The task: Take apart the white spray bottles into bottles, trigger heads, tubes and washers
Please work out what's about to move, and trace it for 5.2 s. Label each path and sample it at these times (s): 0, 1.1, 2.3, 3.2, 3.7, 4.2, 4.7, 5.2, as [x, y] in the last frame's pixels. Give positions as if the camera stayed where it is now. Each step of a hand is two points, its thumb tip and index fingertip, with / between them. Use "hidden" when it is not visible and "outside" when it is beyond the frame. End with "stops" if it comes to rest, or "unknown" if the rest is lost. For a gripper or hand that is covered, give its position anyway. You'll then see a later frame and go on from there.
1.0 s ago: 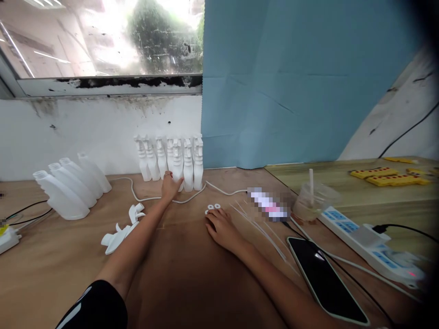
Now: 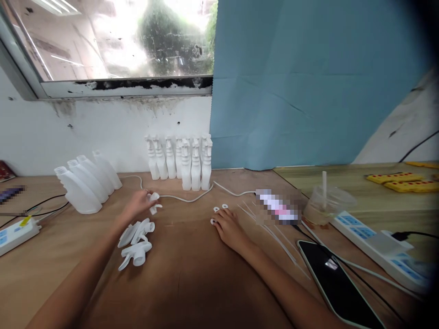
white trigger head: [154, 202] [201, 235] [202, 236] [202, 236] [201, 236] [202, 236] stops
thin translucent dip tube: hidden hidden hidden hidden [275, 199] [267, 227] [236, 195] [233, 197]
small white washer: [213, 221] [197, 221] hidden hidden hidden hidden hidden hidden
left hand: [159, 200]/[157, 197] [202, 235]/[202, 227] [202, 235]/[202, 226] [202, 235]/[199, 234] [201, 236]/[199, 225] [202, 236]/[203, 226] [203, 236]/[206, 224] [206, 238]/[209, 225]
right hand: [216, 221]/[212, 222] [206, 232]/[200, 229] [208, 234]/[198, 230] [246, 213]/[247, 212] [244, 200]/[242, 200] [250, 193]/[249, 186] [208, 217]/[208, 224] [205, 221]/[205, 229]

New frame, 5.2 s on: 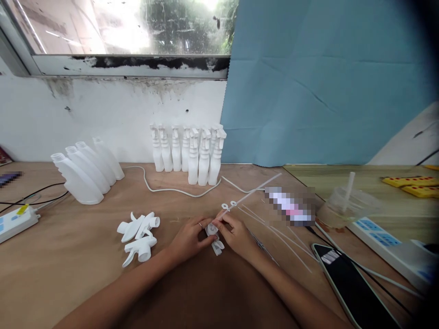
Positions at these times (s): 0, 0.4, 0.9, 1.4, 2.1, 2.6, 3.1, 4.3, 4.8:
white trigger head: [215, 238] [215, 238] [215, 240] [211, 231] [236, 210] [235, 210] [250, 202] [277, 199] [274, 199]
white plastic bottle: [80, 182] [80, 182] [80, 182] [80, 182] [80, 182] [79, 182] [90, 176] [161, 197] [161, 197]
thin translucent dip tube: [248, 196] [247, 195] [241, 195] [198, 198] [203, 189] [200, 191] [222, 189] [231, 195] [229, 198]
left hand: [216, 238]/[218, 223] [216, 238]/[219, 223] [215, 238]/[218, 224] [212, 228]/[209, 223] [156, 194]/[154, 191] [102, 191]/[62, 189] [115, 195]/[89, 180] [148, 210]/[151, 194] [149, 210]/[152, 194]
right hand: [215, 220]/[216, 228] [216, 221]/[216, 229] [214, 223]/[216, 232] [220, 224]/[213, 216] [229, 215]/[225, 204] [230, 213]/[227, 205] [247, 202]/[244, 196] [279, 196]/[277, 195] [273, 196]/[273, 194]

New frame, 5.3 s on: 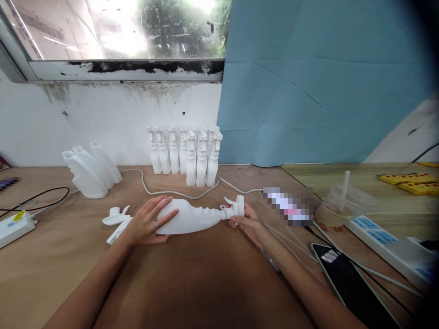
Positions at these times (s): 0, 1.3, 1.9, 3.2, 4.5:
white trigger head: [235, 207] [234, 212] [234, 214] [241, 211] [247, 210]
white plastic bottle: [182, 218] [185, 220] [186, 221] [190, 222] [197, 223]
left hand: [167, 228]/[179, 211] [170, 232]/[181, 214] [171, 234]/[182, 214] [176, 235]/[185, 214] [183, 243]/[189, 215]

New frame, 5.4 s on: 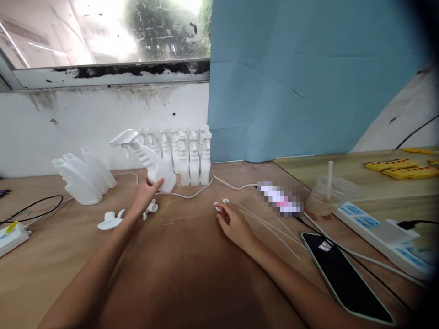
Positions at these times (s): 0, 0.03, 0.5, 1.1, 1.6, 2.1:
white trigger head: [126, 139] [129, 139] [170, 138] stops
white plastic bottle: [157, 170] [157, 169] [173, 167] stops
white trigger head: [150, 209] [150, 209] [156, 210] [164, 210] [195, 227] [191, 227]
small white washer: [218, 208] [218, 208] [218, 208] [218, 208] [217, 215] [192, 219]
left hand: [164, 178]/[158, 176] [165, 176]/[157, 174] [180, 174]/[170, 170] [166, 218]/[167, 218] [198, 234]/[204, 221] [202, 234]/[203, 223]
right hand: [218, 215]/[214, 206] [218, 216]/[214, 206] [219, 219]/[215, 209] [216, 219]/[213, 222] [220, 216]/[215, 214] [208, 223]/[202, 224]

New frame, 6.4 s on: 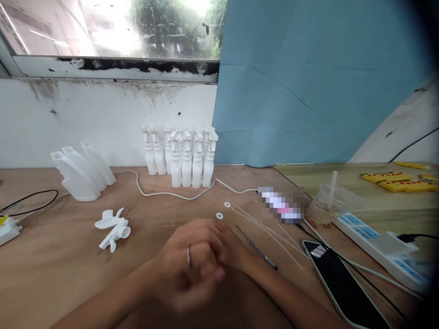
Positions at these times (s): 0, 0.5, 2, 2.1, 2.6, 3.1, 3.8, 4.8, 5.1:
white trigger head: [199, 234] [200, 232] [202, 232] [202, 233] [202, 233] [201, 234] [201, 228] [204, 224] [219, 209]
white plastic bottle: [77, 179] [77, 179] [77, 179] [77, 179] [77, 179] [77, 179] [77, 179] [73, 178] [61, 173]
thin translucent dip tube: [273, 225] hidden [236, 196] [234, 198] [234, 196] [216, 193] [187, 201] [178, 208] [182, 214]
left hand: [220, 276]/[212, 280] [199, 239]/[201, 228] [201, 240]/[205, 232] [201, 240]/[204, 233] [201, 240]/[204, 232] [202, 241]/[205, 229] [201, 236]/[202, 229] [102, 188]/[66, 185] [100, 190]/[54, 184]
right hand: [209, 242]/[202, 236] [227, 217]/[219, 214] [215, 216]/[211, 224] [214, 216]/[211, 224] [214, 217]/[210, 224] [206, 222]/[208, 230] [201, 237]/[203, 227] [210, 236]/[210, 216] [223, 210]/[222, 208]

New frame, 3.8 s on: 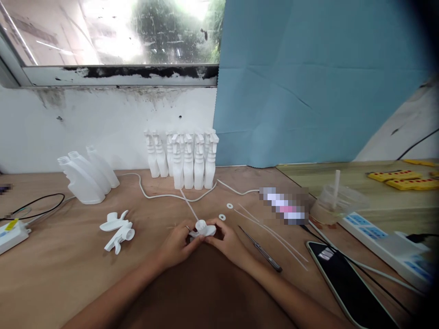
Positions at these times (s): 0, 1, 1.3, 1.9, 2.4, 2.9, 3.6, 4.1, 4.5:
white trigger head: [203, 229] [206, 225] [221, 210] [273, 195] [265, 196] [228, 214] stops
white plastic bottle: [83, 183] [78, 182] [66, 177] [164, 209] [162, 209] [180, 222] [182, 224] stops
thin translucent dip tube: [188, 203] [181, 210] [185, 215] [232, 195] [228, 198] hidden hidden hidden hidden
left hand: [203, 237]/[204, 230] [105, 191]/[70, 189] [104, 193]/[60, 188] [148, 220]/[149, 199] [148, 220]/[149, 199] [166, 234]/[172, 210] [166, 235]/[173, 213] stops
right hand: [203, 238]/[205, 228] [212, 237]/[211, 218] [224, 211]/[223, 209] [279, 192]/[272, 191] [270, 192]/[269, 195] [229, 212]/[225, 208] [223, 217]/[224, 210] stops

